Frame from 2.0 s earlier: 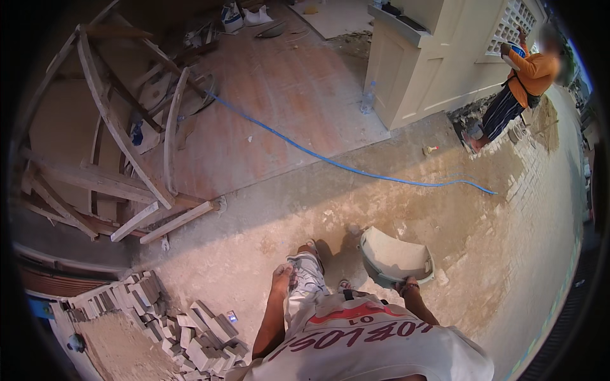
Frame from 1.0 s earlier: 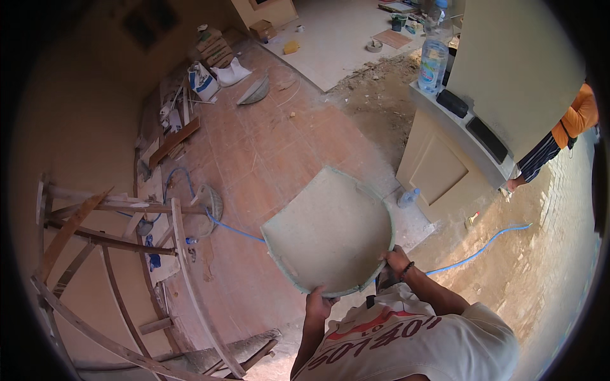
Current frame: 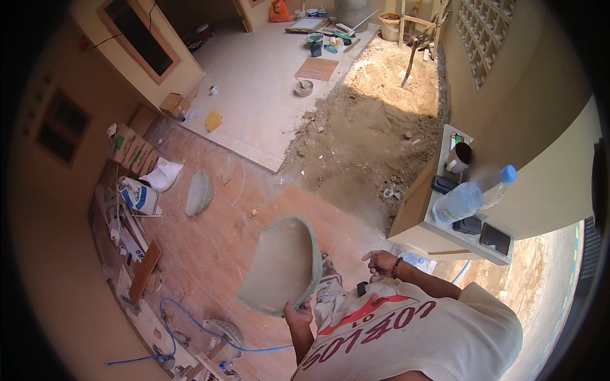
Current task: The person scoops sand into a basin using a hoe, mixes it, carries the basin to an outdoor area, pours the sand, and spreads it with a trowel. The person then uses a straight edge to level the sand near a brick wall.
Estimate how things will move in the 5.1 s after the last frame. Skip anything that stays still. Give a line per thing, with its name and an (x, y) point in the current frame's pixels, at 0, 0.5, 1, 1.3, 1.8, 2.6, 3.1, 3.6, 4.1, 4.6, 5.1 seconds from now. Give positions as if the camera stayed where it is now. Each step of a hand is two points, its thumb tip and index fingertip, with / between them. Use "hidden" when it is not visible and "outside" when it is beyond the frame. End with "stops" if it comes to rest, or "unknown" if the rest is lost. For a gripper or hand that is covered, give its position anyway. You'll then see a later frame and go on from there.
pale green plastic scoop basin: (280, 267) (272, 193) (293, 143) (289, 122) (298, 102) (333, 80) (337, 75) (344, 62) (345, 50) (353, 51) (358, 51)
left hand: (291, 299)/(296, 293) (265, 223)/(273, 223) (276, 159)/(284, 163) (276, 132)/(283, 136) (287, 107)/(293, 114) (327, 82)/(330, 88) (335, 74)/(337, 82) (342, 60)/(345, 63) (346, 48)/(348, 52) (354, 50)/(358, 53) (358, 50)/(360, 54)
right hand: (369, 264)/(363, 260) (370, 220)/(369, 218) (364, 166)/(363, 165) (387, 147)/(386, 146) (362, 201)/(359, 205) (416, 141)/(414, 142) (421, 130)/(419, 132) (423, 93)/(423, 94) (426, 86)/(425, 88) (443, 90)/(442, 93) (437, 98)/(436, 102)

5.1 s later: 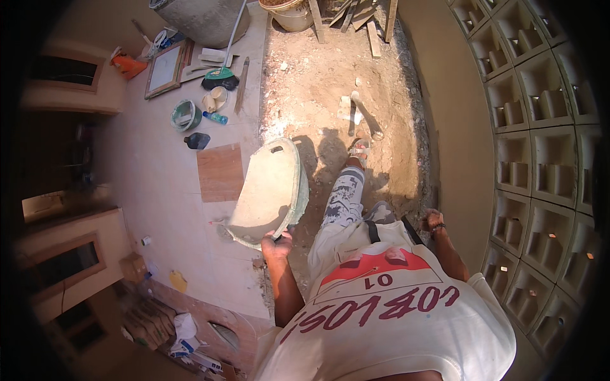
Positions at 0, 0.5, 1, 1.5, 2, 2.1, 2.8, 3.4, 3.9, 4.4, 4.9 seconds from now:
pale green plastic scoop basin: (268, 193) (260, 202) (260, 209) (311, 200) (327, 184) (328, 180) (329, 177) (321, 176) stops
hoe with long wooden handle: (365, 113) (365, 113) (375, 111) (368, 113) (364, 115) (364, 115) (358, 114) (347, 119) (354, 118) (364, 123) (363, 141)
left hand: (271, 230)/(277, 223) (261, 235)/(269, 229) (262, 242)/(264, 240) (297, 225)/(301, 226) (314, 207)/(317, 208) (315, 202)/(317, 203) (316, 199)/(317, 201) (328, 180)/(328, 179) (343, 129)/(355, 129) (360, 140)/(347, 133) (351, 172)/(339, 155)
right hand: (424, 211)/(422, 212) (417, 204)/(415, 200) (385, 135)/(396, 120) (379, 131)/(388, 126) (378, 138)/(387, 126) (378, 137)/(387, 125) (372, 129)/(385, 119) (349, 147)/(358, 135) (356, 145)/(365, 135) (359, 142)/(363, 143) (356, 136)/(359, 139)

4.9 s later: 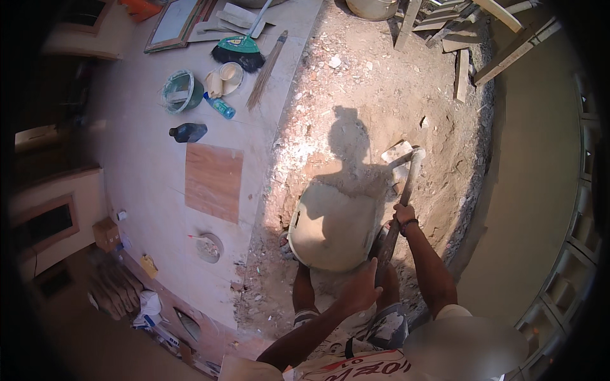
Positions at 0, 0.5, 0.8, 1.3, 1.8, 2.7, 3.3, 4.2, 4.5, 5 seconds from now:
hoe with long wooden handle: (399, 214) (390, 200) (367, 156) (348, 190) (347, 205) (365, 213) (340, 204) (335, 264) (389, 184) (344, 194)
left hand: (379, 285)/(371, 255) (347, 292)/(341, 274) (324, 238)/(319, 224) (326, 282)/(318, 268) (345, 298)/(337, 293) (310, 306)/(305, 291) (313, 290)/(308, 277) (294, 355)/(286, 343) (325, 251)/(321, 231) (314, 272)/(307, 259)
right hand: (394, 206)/(396, 209) (384, 195)/(385, 198) (370, 134)/(370, 139) (349, 168)/(348, 171) (343, 180)/(346, 185) (358, 208)/(360, 209) (340, 194)/(342, 198) (320, 274)/(323, 275) (390, 169)/(388, 175) (345, 182)/(347, 185)

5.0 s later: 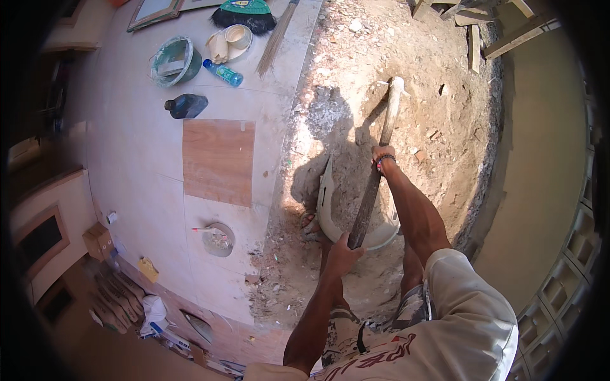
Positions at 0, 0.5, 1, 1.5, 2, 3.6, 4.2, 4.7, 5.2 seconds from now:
hoe with long wooden handle: (379, 162) (383, 217) (398, 197) (359, 190) (370, 232) (414, 155) (398, 193) (363, 273) (429, 138)
left hand: (365, 250)/(351, 237) (372, 316)/(355, 303) (350, 298)/(341, 283) (358, 286)/(344, 275) (363, 329)/(346, 317) (400, 239)/(387, 226) (407, 281)/(396, 278) (340, 374)/(326, 367) (377, 219)/(364, 204)
right hand: (372, 150)/(373, 154) (374, 209)/(374, 215) (387, 195)/(387, 198) (354, 177)/(355, 182) (361, 222)/(360, 227) (410, 139)/(410, 144) (385, 178)/(387, 182) (353, 280)/(354, 282) (424, 124)/(422, 129)

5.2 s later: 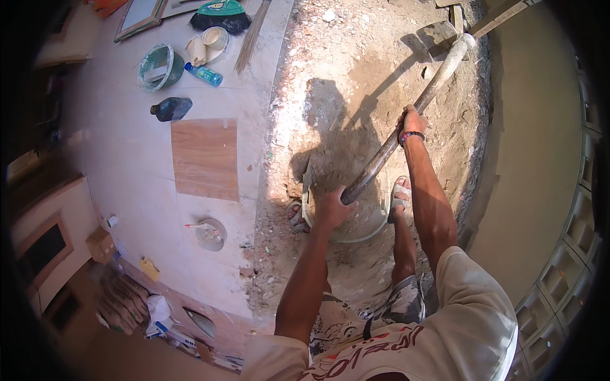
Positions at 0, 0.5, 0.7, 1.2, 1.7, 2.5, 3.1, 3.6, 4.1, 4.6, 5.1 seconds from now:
hoe with long wooden handle: (408, 122) (352, 167) (363, 178) (368, 231) (376, 216) (377, 180) (386, 213) (357, 272) (385, 133) (369, 191) (380, 217)
left hand: (357, 208)/(343, 192) (338, 252)/(328, 245) (356, 267)/(344, 261) (353, 333)/(339, 322) (337, 321)/(328, 307) (393, 262)/(388, 260) (380, 310)/(370, 299) (320, 361)/(312, 353) (376, 223)/(360, 213) (370, 274)/(357, 266) (374, 317)/(356, 306)
right hand: (404, 108)/(402, 114) (346, 157)/(350, 162) (357, 163)/(358, 169) (360, 219)/(360, 225) (365, 220)/(367, 220) (365, 163)/(371, 164) (378, 194)/(379, 201) (344, 280)/(347, 280) (373, 134)/(372, 142) (356, 187)/(359, 193) (377, 193)/(377, 199)

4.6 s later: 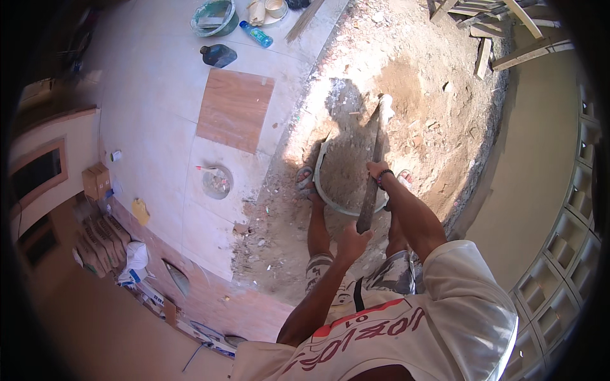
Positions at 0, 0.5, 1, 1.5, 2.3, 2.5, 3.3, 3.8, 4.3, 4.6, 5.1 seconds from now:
pale green plastic scoop basin: (353, 175) (353, 175) (353, 175) (353, 175) (353, 175) (353, 175) (353, 175) (353, 175) (353, 175) (353, 179) (383, 179)
hoe with long wooden handle: (376, 166) (385, 184) (352, 234) (454, 204) (455, 164) (447, 120) (440, 141) stops
left hand: (370, 232)/(358, 225) (371, 269)/(355, 258) (291, 316)/(283, 309) (301, 283)/(298, 280) (319, 254)/(316, 250) (297, 261)/(295, 260) (325, 238)/(322, 237) (323, 183)/(319, 181) (319, 164)/(318, 165) (325, 174)/(324, 177) (351, 183)/(349, 184)
right hand: (365, 163)/(366, 169) (385, 167)/(384, 172) (354, 218)/(354, 221) (452, 171)/(453, 174) (454, 158)/(455, 160) (469, 160)/(469, 157) (457, 192)/(459, 189) (396, 198)/(398, 196) (386, 186)/(384, 188) (379, 188)/(379, 190) (413, 184)/(413, 185)

